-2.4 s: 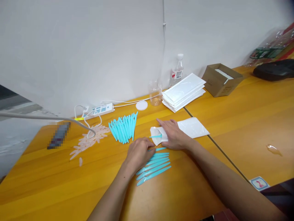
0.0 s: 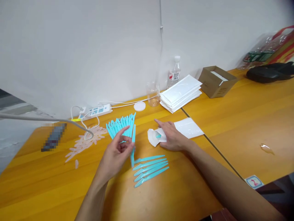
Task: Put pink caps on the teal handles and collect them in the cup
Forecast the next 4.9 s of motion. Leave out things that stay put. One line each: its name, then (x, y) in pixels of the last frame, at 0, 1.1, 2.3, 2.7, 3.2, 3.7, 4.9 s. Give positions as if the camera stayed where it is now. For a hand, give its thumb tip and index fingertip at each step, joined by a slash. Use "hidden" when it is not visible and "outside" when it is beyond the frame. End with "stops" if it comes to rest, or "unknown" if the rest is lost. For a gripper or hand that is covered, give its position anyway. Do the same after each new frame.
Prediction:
teal handle: (133, 145) (149, 140) hidden hidden hidden hidden hidden
teal handle: (150, 158) (150, 158) (142, 148) (149, 139) (151, 143) hidden hidden
teal handle: (150, 163) (150, 163) (150, 163) (150, 163) (150, 163) (128, 154) hidden
left hand: (137, 144)/(136, 133) (152, 138)/(152, 138) (141, 151)/(145, 148) (148, 140)/(147, 140) (152, 147)/(155, 147) (135, 152)/(135, 143) (149, 164)/(152, 162)
right hand: (162, 141)/(155, 121) (157, 144)/(153, 122) (162, 142)/(154, 123) (160, 143)/(154, 121) (155, 149)/(148, 128) (154, 146)/(150, 125) (157, 146)/(150, 125)

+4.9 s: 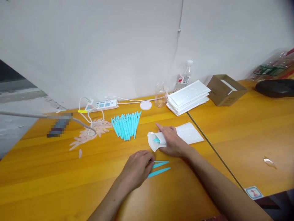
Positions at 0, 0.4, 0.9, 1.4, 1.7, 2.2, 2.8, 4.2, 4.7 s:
white padded envelope: (178, 135) (176, 135) (176, 136) (175, 135) (176, 136) (177, 135) (176, 135) (209, 97) (199, 116)
teal handle: (155, 162) (146, 140) (154, 141) hidden hidden hidden hidden hidden hidden
teal handle: (157, 166) (157, 166) (157, 166) (157, 164) (138, 142) (155, 141) hidden hidden hidden
teal handle: (155, 174) (155, 174) (155, 174) (155, 174) (155, 174) (155, 174) (139, 150) hidden hidden
left hand: (152, 162)/(155, 161) (139, 136)/(124, 127) (150, 142)/(152, 141) (154, 165)/(157, 166) (135, 141)/(124, 129) (155, 144)/(153, 136) (138, 151)/(135, 141) (141, 152)/(133, 133) (114, 157)/(114, 151)
right hand: (160, 146)/(156, 124) (157, 146)/(156, 123) (156, 147)/(154, 125) (158, 147)/(154, 126) (158, 148)/(155, 126) (157, 146)/(155, 126) (158, 148)/(156, 124) (213, 102)/(209, 101) (169, 136)/(165, 129)

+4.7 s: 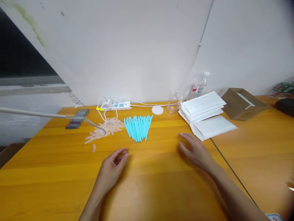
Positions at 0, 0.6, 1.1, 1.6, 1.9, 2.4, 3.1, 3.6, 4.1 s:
teal handle: hidden (138, 132) (148, 146) (157, 147) (156, 147) (157, 150) (161, 142) (162, 141) (164, 139)
teal handle: hidden hidden hidden hidden hidden hidden (128, 127) (129, 127) (149, 141)
translucent pink cap: (94, 148) (104, 147) (114, 146) (139, 147) (141, 150) (147, 152) (151, 143) (152, 141) hidden
left hand: (128, 155)/(127, 149) (107, 142)/(105, 144) (116, 146)/(115, 140) (135, 148)/(138, 149) (138, 149)/(139, 154) (145, 150)/(145, 158) (130, 136)/(129, 139) (129, 132)/(129, 137) (149, 147)/(148, 153)
right hand: (182, 143)/(179, 135) (137, 130)/(139, 130) (147, 146)/(149, 149) (159, 147)/(158, 153) (159, 148)/(158, 153) (158, 151)/(158, 157) (163, 142)/(162, 145) (164, 141)/(161, 142) (148, 139)/(145, 148)

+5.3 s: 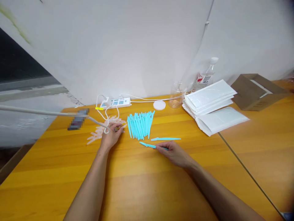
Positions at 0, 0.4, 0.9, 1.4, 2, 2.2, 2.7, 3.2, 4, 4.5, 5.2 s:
teal handle: (154, 147) (155, 147) (155, 149) (156, 149) (156, 150) (156, 150) (154, 147) (154, 147) (156, 146) (156, 148) (168, 142)
translucent pink cap: hidden (123, 125) (138, 147) (141, 149) (139, 149) (141, 149) (136, 148) (135, 145) (139, 146) (143, 149) (157, 142)
left hand: (123, 127)/(122, 126) (124, 127)/(125, 126) (135, 148)/(136, 146) (141, 150)/(142, 149) (137, 149)/(138, 151) (139, 149)/(140, 151) (133, 147)/(134, 148) (131, 146)/(133, 144) (137, 148)/(138, 146) (140, 150)/(141, 148) (153, 146)/(155, 140)
right hand: (157, 146)/(160, 155) (158, 147)/(164, 156) (159, 147)/(158, 154) (159, 149)/(158, 155) (159, 149)/(158, 155) (159, 149)/(158, 155) (158, 145)/(160, 155) (157, 148)/(156, 152) (159, 146)/(160, 152) (159, 146)/(159, 153) (169, 143)/(168, 139)

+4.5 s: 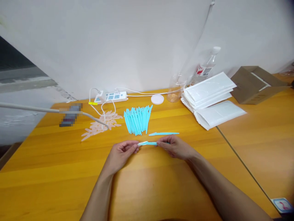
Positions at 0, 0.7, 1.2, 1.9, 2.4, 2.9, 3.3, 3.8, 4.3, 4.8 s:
teal handle: (154, 144) (166, 137) (166, 135) (172, 136) stops
teal handle: hidden (127, 123) (128, 122) (147, 147) (147, 155) (153, 148) (154, 152) (156, 151) stops
translucent pink cap: (140, 144) (155, 137) (156, 136) stops
left hand: (138, 146)/(139, 144) (151, 141)/(152, 136) (131, 127)/(129, 129) (133, 140)/(132, 140) (110, 129)/(112, 124) (110, 128)/(112, 127) (113, 126)/(112, 125) (116, 127)/(113, 127) (115, 126)/(113, 126) (124, 137)/(125, 136)
right hand: (157, 142)/(157, 148) (167, 138)/(166, 134) (166, 136)/(163, 133) (146, 138)/(148, 144) (150, 157)/(150, 159) (155, 149)/(154, 153) (156, 151)/(156, 155) stops

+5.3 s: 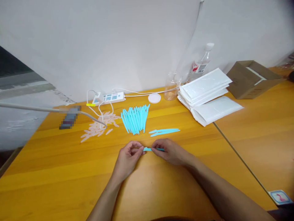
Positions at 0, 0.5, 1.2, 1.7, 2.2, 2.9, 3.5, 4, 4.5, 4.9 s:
teal handle: (155, 149) (165, 137) stops
teal handle: hidden (146, 120) (146, 120) (150, 123) (159, 144) stops
translucent pink cap: (145, 149) (156, 137) stops
translucent pink cap: (109, 131) (109, 131) (112, 134) (112, 136) hidden hidden (137, 144) (138, 142) (140, 141) (139, 139)
left hand: (143, 148)/(141, 148) (127, 141)/(127, 139) (111, 135)/(110, 133) (117, 136)/(116, 130) (135, 146)/(137, 143) (134, 145)/(135, 146) (135, 145)/(136, 142) (133, 145)/(137, 143) (137, 146)/(139, 138) (137, 143)/(139, 142)
right hand: (153, 150)/(154, 153) (165, 138)/(162, 137) (144, 121)/(148, 123) (148, 123)/(150, 125) (160, 145)/(163, 149) stops

